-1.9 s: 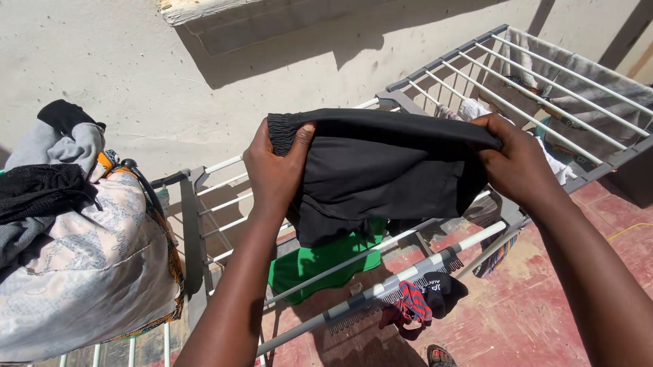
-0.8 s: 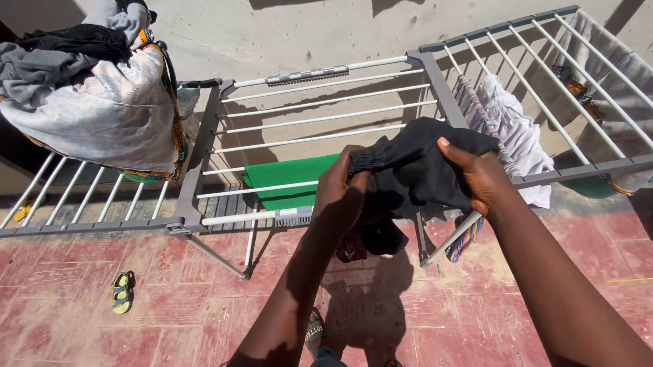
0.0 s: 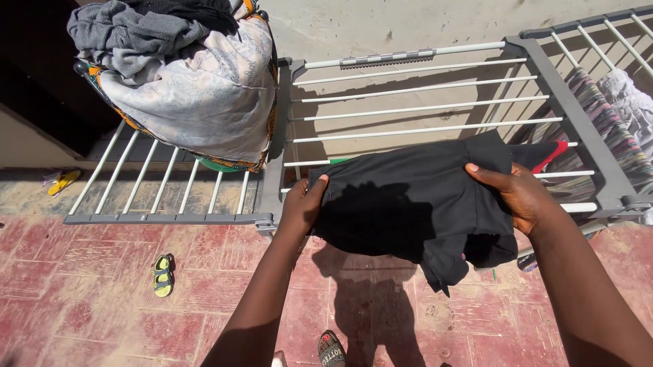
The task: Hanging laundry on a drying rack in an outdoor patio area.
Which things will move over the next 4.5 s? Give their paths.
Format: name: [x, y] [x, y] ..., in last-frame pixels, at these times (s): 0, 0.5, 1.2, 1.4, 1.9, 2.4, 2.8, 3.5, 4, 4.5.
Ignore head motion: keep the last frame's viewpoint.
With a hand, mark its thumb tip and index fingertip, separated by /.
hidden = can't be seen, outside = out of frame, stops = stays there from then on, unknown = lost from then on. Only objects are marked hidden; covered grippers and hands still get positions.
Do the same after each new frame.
black shorts: [413, 204] [356, 214] [344, 205] [337, 213] [331, 208] [336, 211] [349, 215] [343, 202] [356, 200] [343, 202]
left hand: [324, 177]/[326, 193] [310, 189]/[304, 191] [319, 179]/[314, 172] [332, 188]/[324, 195] [315, 187]/[311, 183] [314, 172]/[309, 173] [329, 208]/[326, 179] [327, 192]/[321, 194] [326, 207]/[321, 191] [316, 196]/[313, 187]
right hand: [472, 168]/[466, 163] [402, 186]/[428, 176] [382, 164]/[385, 157] [353, 193]/[355, 196] [354, 205]/[357, 193] [352, 177]/[359, 185] [339, 221]/[334, 209] [341, 190]/[350, 191] [379, 209]/[389, 201] [376, 185]/[369, 167]

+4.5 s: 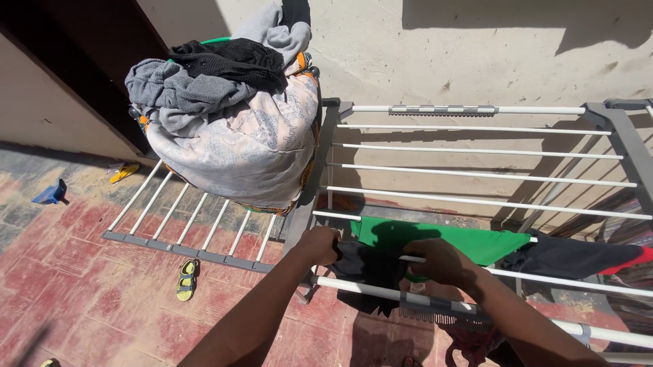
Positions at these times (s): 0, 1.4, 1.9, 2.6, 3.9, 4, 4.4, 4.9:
black shorts: [367, 267] [389, 268] [373, 278] stops
black mesh bag: [233, 62] [233, 62] [233, 62] [239, 57] outside outside [462, 79] outside
left hand: [338, 258]/[337, 245] [352, 261]/[350, 245] [370, 228]/[366, 209] [231, 121]/[192, 48] outside outside [367, 112]/[383, 95] [619, 200]/[626, 206]
right hand: [409, 264]/[404, 241] [424, 270]/[419, 259] [392, 234]/[392, 227] [259, 83]/[251, 43] outside outside [513, 71]/[498, 48] outside

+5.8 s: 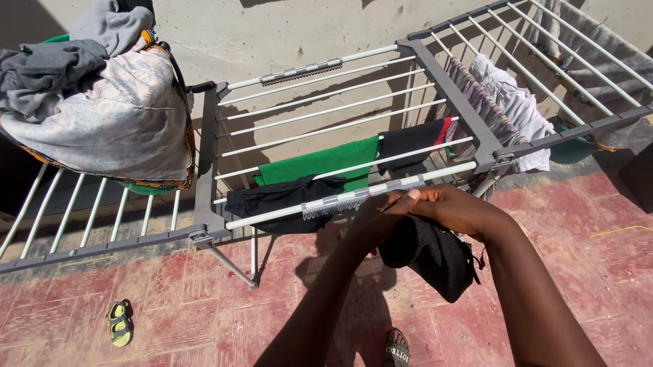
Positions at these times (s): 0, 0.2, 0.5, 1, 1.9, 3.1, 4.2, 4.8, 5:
black mesh bag: [431, 255] [376, 272] [339, 286] [350, 269] [361, 236] [354, 241] stops
left hand: [415, 196]/[411, 209] [371, 232]/[373, 232] [335, 244]/[338, 245] [339, 227]/[342, 227] [334, 213]/[340, 209] [331, 220]/[341, 218] [334, 221]/[342, 219] [329, 225]/[334, 225] [327, 221]/[334, 221]
right hand: [406, 207]/[398, 214] [381, 237]/[379, 241] [340, 252]/[343, 254] [341, 224]/[348, 226] [338, 205]/[347, 208] [331, 207]/[337, 203] [335, 212]/[339, 201] [336, 209]/[341, 203] [338, 206]/[341, 204]

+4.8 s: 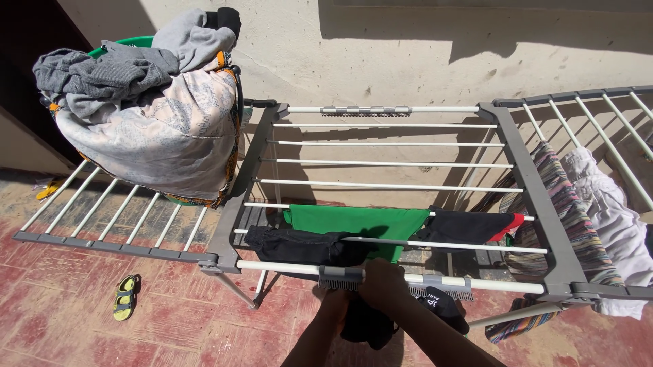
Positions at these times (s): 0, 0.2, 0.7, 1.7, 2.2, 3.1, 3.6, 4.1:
black mesh bag: [367, 320] [368, 324] [373, 322] [378, 325] [371, 326] [381, 317] stops
left hand: [350, 287]/[355, 286] [350, 284]/[356, 285] [360, 299]/[363, 294] [368, 300]/[374, 292] [364, 292]/[366, 287] [357, 318]/[350, 323] [474, 293]/[464, 258] [470, 313]/[446, 290]
right hand: [363, 285]/[371, 278] [367, 281]/[370, 279] [374, 288]/[385, 285] [371, 285]/[378, 284] [364, 296]/[372, 289] [423, 267]/[428, 266] [633, 350]/[624, 359] [583, 296]/[561, 288]

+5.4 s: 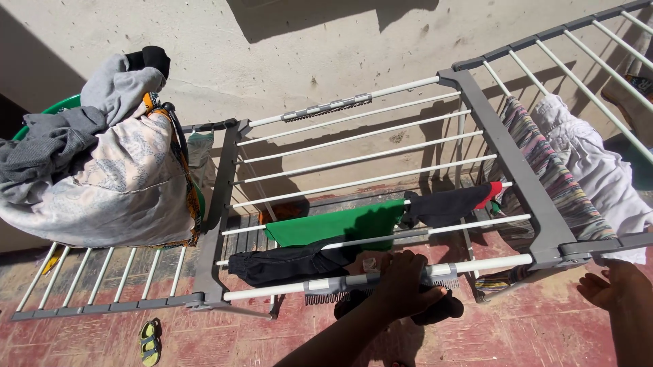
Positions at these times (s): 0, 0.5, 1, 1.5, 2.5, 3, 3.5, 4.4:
grey sweatpants: [56, 145] [56, 145] [56, 145] [36, 147] [191, 67] [329, 121] [343, 164] [314, 193]
left hand: [442, 296]/[423, 266] [360, 236]/[348, 224] [139, 186]/[129, 175] [16, 199]/[5, 191] [64, 40]/[164, 18] [257, 139]/[273, 123] [302, 180]/[285, 155] [254, 163]/[285, 151]
right hand: [601, 256]/[605, 272] [479, 194]/[489, 187] [210, 173]/[219, 162] [56, 172]/[49, 128] [211, 104]/[203, 49] [409, 118]/[399, 141] [343, 182]/[350, 137] [342, 185]/[346, 155]

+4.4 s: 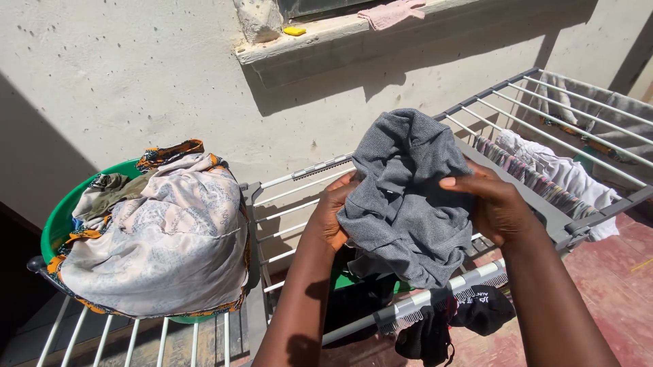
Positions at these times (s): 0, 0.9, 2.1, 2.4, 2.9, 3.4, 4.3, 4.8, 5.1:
grey sweatpants: [410, 199] [445, 187] [419, 126] [461, 101] hidden outside outside outside outside
left hand: [359, 181]/[374, 171] [445, 235]/[437, 191] [357, 116]/[336, 99] [407, 84]/[369, 63] [621, 314]/[540, 197] unknown
right hand: [451, 179]/[434, 163] [462, 155]/[490, 138] [440, 101]/[458, 80] [476, 53]/[479, 27] unknown

